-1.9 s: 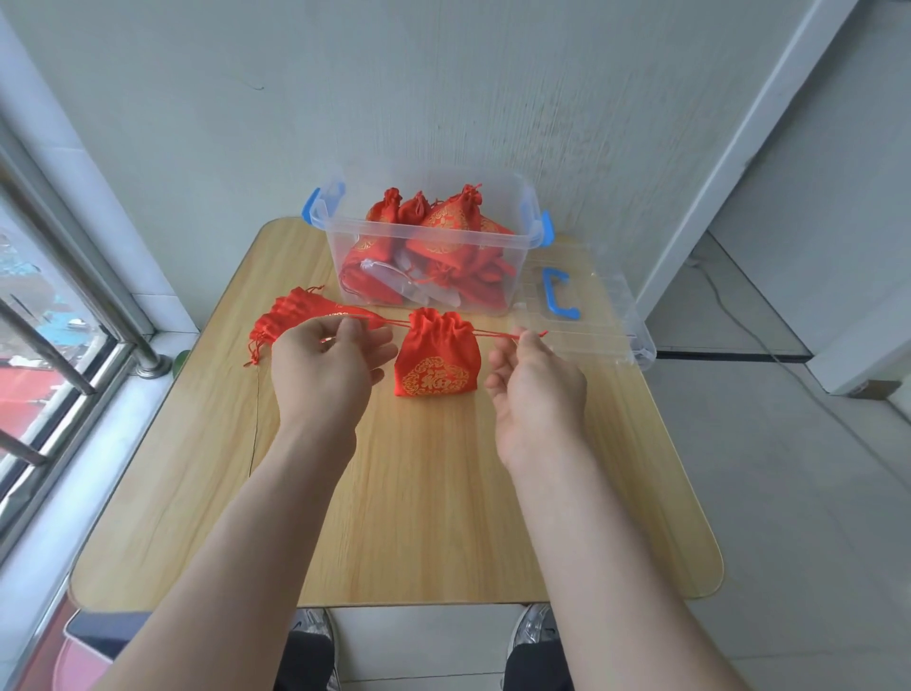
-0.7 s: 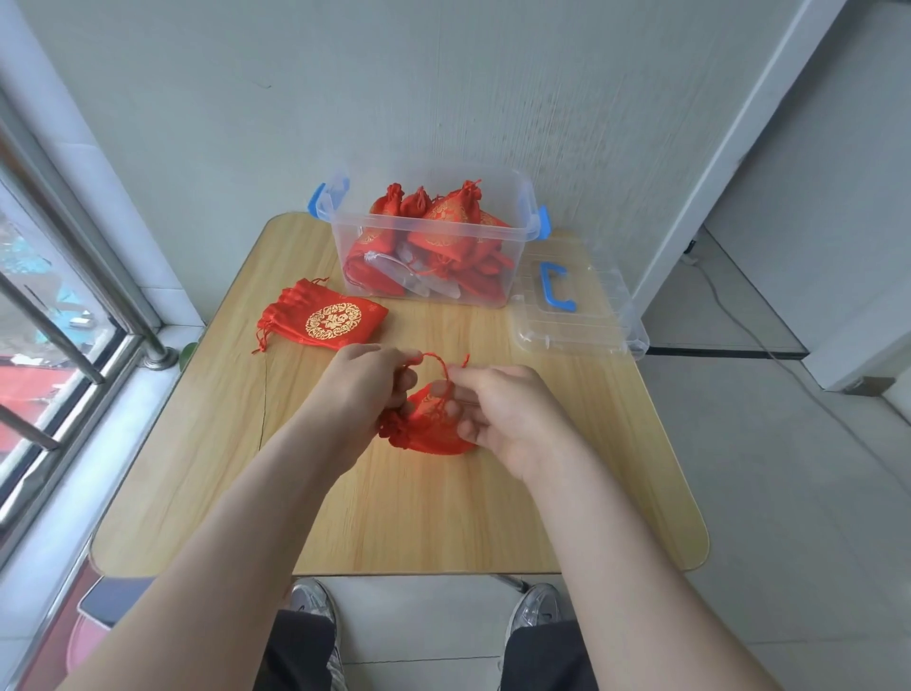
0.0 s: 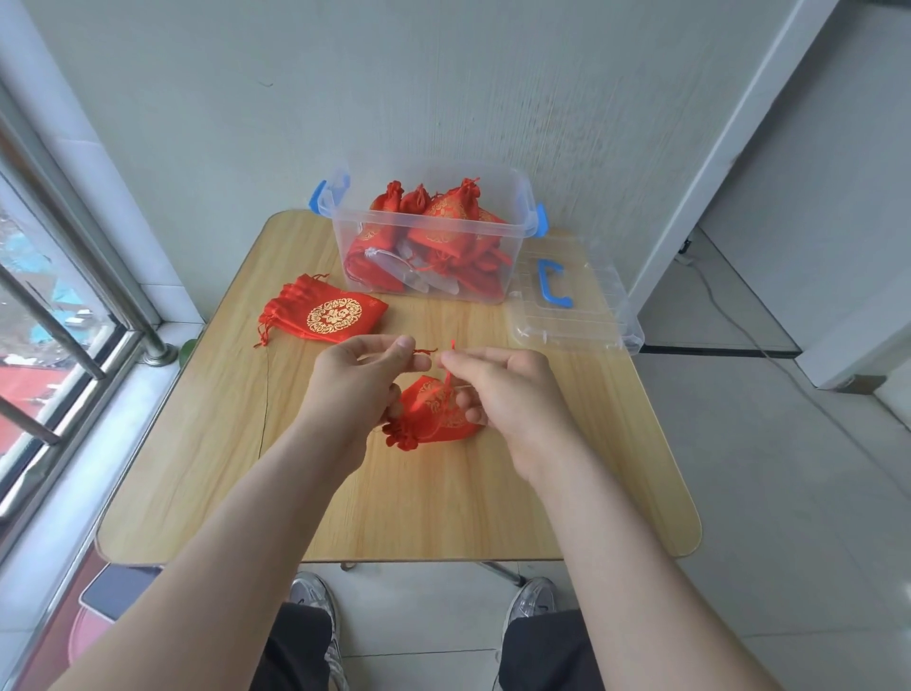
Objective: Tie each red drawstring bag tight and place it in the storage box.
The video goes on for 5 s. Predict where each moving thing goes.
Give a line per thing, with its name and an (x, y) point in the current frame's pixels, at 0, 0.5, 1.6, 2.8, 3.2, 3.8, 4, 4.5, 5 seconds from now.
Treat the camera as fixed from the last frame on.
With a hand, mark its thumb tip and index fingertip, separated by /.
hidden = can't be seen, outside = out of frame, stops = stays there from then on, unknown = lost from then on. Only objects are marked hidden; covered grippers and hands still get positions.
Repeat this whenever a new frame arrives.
red drawstring bag with gold emblem: (431, 412) (435, 426) (433, 435) (436, 433) (441, 415) (457, 416) (446, 419) (436, 416) (446, 411)
left hand: (408, 338)/(408, 346) (419, 387)/(449, 386) (432, 387)/(436, 388) (436, 420)/(419, 348) (425, 399)/(425, 381) (449, 406)/(457, 428) (430, 395)/(445, 417) (388, 390)/(386, 426) (363, 425)/(364, 441)
right hand: (446, 358)/(441, 363) (435, 368)/(441, 362) (460, 395)/(443, 379) (448, 397)/(433, 394) (458, 396)/(447, 398) (461, 389)/(452, 398) (461, 389)/(451, 398) (476, 419)/(462, 419) (490, 454)/(461, 457)

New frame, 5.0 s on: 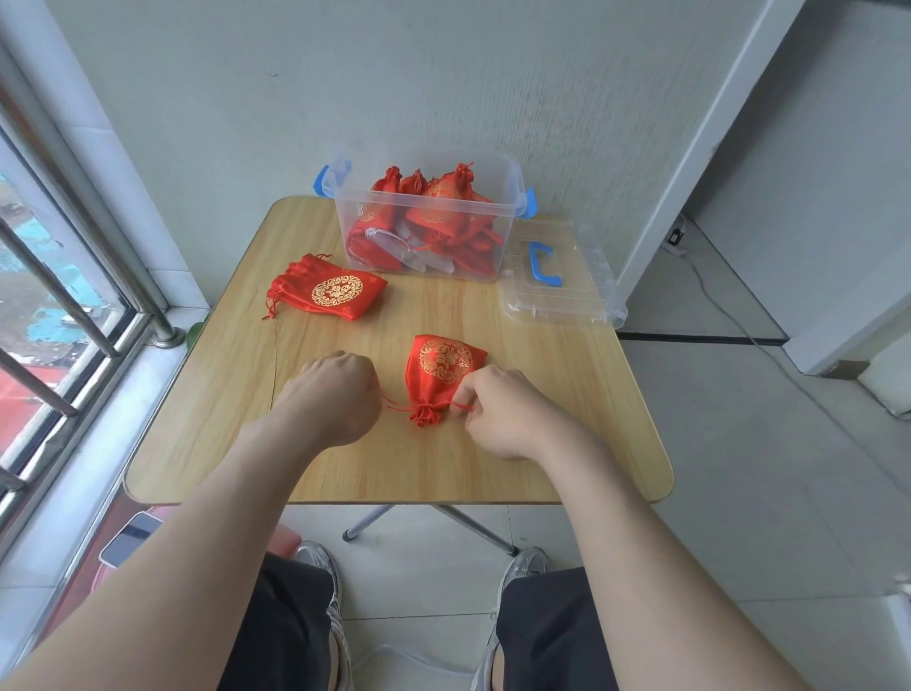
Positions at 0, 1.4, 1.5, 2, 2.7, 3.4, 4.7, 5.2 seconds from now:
left hand: (365, 386)/(366, 401) (443, 371)/(419, 399) (444, 367)/(427, 392) (433, 359)/(436, 383) (448, 358)/(447, 368) (437, 393)/(443, 412) (435, 375)/(425, 369) (424, 375)/(434, 359)
right hand: (481, 411)/(455, 414) (438, 397)/(429, 397) (438, 390)/(433, 394) (441, 370)/(440, 380) (461, 347)/(454, 361) (466, 357)/(451, 356) (439, 369)/(426, 375) (453, 382)/(444, 388)

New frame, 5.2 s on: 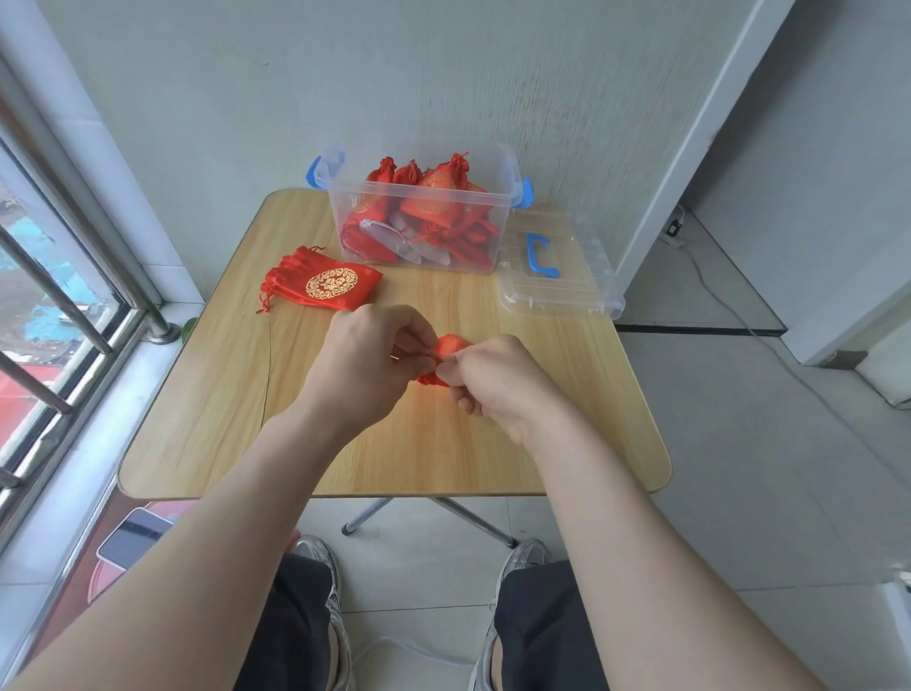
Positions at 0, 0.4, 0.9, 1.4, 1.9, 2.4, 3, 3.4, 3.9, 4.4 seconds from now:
red drawstring bag with gold emblem: (446, 356) (443, 354) (436, 365) (436, 390) (435, 394) (427, 397) (422, 398) (416, 395) (434, 333) (460, 244)
left hand: (419, 367)/(429, 351) (424, 350)/(426, 347) (424, 358)/(428, 360) (394, 333)/(381, 375) (441, 328)/(416, 376) (411, 321)/(391, 369) (408, 304)/(394, 336) (409, 298)/(397, 296) (393, 255)/(400, 274) (363, 314)/(356, 289)
right hand: (448, 374)/(439, 380) (442, 366)/(435, 362) (436, 366)/(432, 365) (430, 368)/(426, 364) (431, 372)/(426, 368) (425, 384)/(428, 357) (429, 387)/(425, 389) (419, 402)/(430, 406) (432, 348)/(432, 319) (444, 258)/(455, 241)

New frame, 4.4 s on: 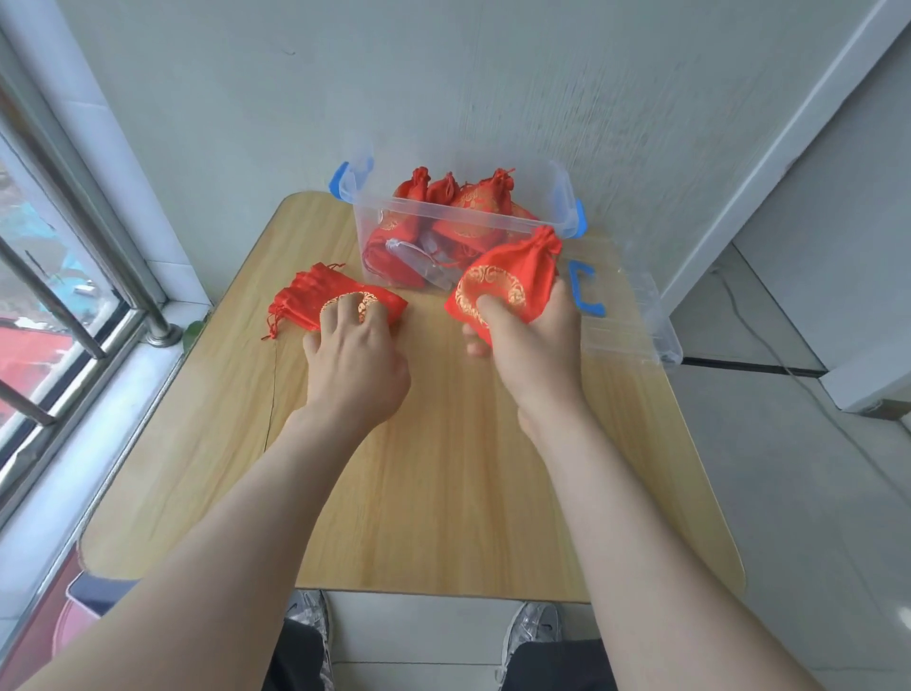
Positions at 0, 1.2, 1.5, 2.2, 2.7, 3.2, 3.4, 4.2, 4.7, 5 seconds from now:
red drawstring bag with gold emblem: (505, 282) (451, 199) stops
red drawstring bag with gold emblem: (339, 298) (368, 303) (436, 327) (468, 395) (452, 362) (447, 332) (452, 331) (466, 375) (454, 407) (455, 405)
left hand: (386, 353)/(379, 321) (365, 325)/(382, 321) (431, 329)/(452, 315) (422, 318)/(425, 391) (415, 299)/(420, 310) (389, 276)/(404, 273) (390, 284)/(404, 282) (420, 321)/(433, 323) (457, 360)/(462, 358) (467, 360)/(462, 343)
right hand: (489, 301)/(502, 281) (457, 269)/(459, 268) (487, 292)/(441, 327) (499, 386)/(482, 373) (498, 309)/(492, 336) (521, 302)/(498, 303) (539, 302)/(515, 297) (518, 355)/(496, 353) (482, 358)/(470, 372) (473, 349)/(468, 349)

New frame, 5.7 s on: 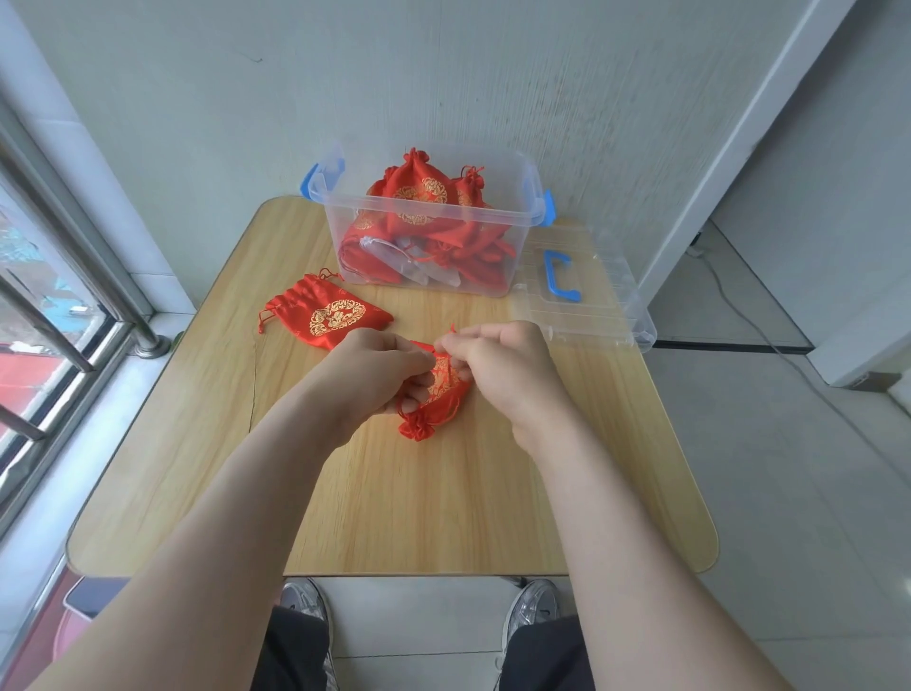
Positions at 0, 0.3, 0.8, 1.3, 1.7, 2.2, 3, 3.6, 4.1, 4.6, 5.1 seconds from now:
red drawstring bag with gold emblem: (438, 390) (446, 393) (441, 401) (433, 403) (439, 377) (441, 367) (456, 358) (454, 351) (441, 353) (448, 359) (448, 361)
left hand: (429, 364)/(428, 372) (437, 371)/(442, 380) (429, 371)/(441, 383) (413, 385)/(429, 396) (411, 396)/(419, 384) (437, 376)/(432, 381) (347, 360)/(335, 381) (424, 394)/(420, 391) (422, 355)/(399, 391) (433, 371)/(400, 398) (445, 348)/(435, 383)
right hand: (449, 339)/(442, 349) (438, 333)/(436, 328) (437, 347)/(440, 345) (440, 373)/(430, 381) (450, 363)/(449, 374) (444, 357)/(444, 366) (503, 398)/(496, 395) (450, 395)/(454, 398) (454, 353)/(468, 386) (450, 381)/(453, 371) (449, 387)/(443, 395)

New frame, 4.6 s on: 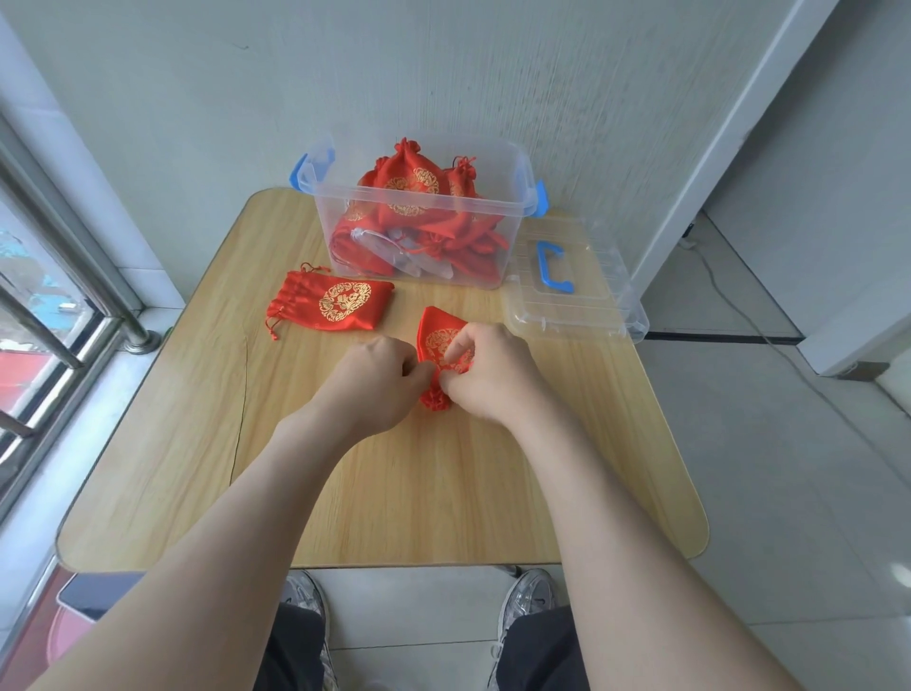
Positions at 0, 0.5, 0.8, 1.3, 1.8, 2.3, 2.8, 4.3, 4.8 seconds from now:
left hand: (426, 363)/(393, 390) (438, 340)/(428, 375) (418, 347)/(429, 375) (432, 345)/(428, 365) (442, 377)/(439, 385) (435, 397)/(446, 410) (430, 360)/(432, 369) (424, 352)/(428, 336) (428, 351)/(438, 348)
right hand: (443, 373)/(446, 362) (442, 379)/(436, 387) (443, 358)/(435, 371) (437, 361)/(447, 376) (462, 363)/(453, 370) (462, 352)/(448, 345) (444, 357)/(436, 347) (449, 364)/(437, 364) (454, 361)/(457, 356)

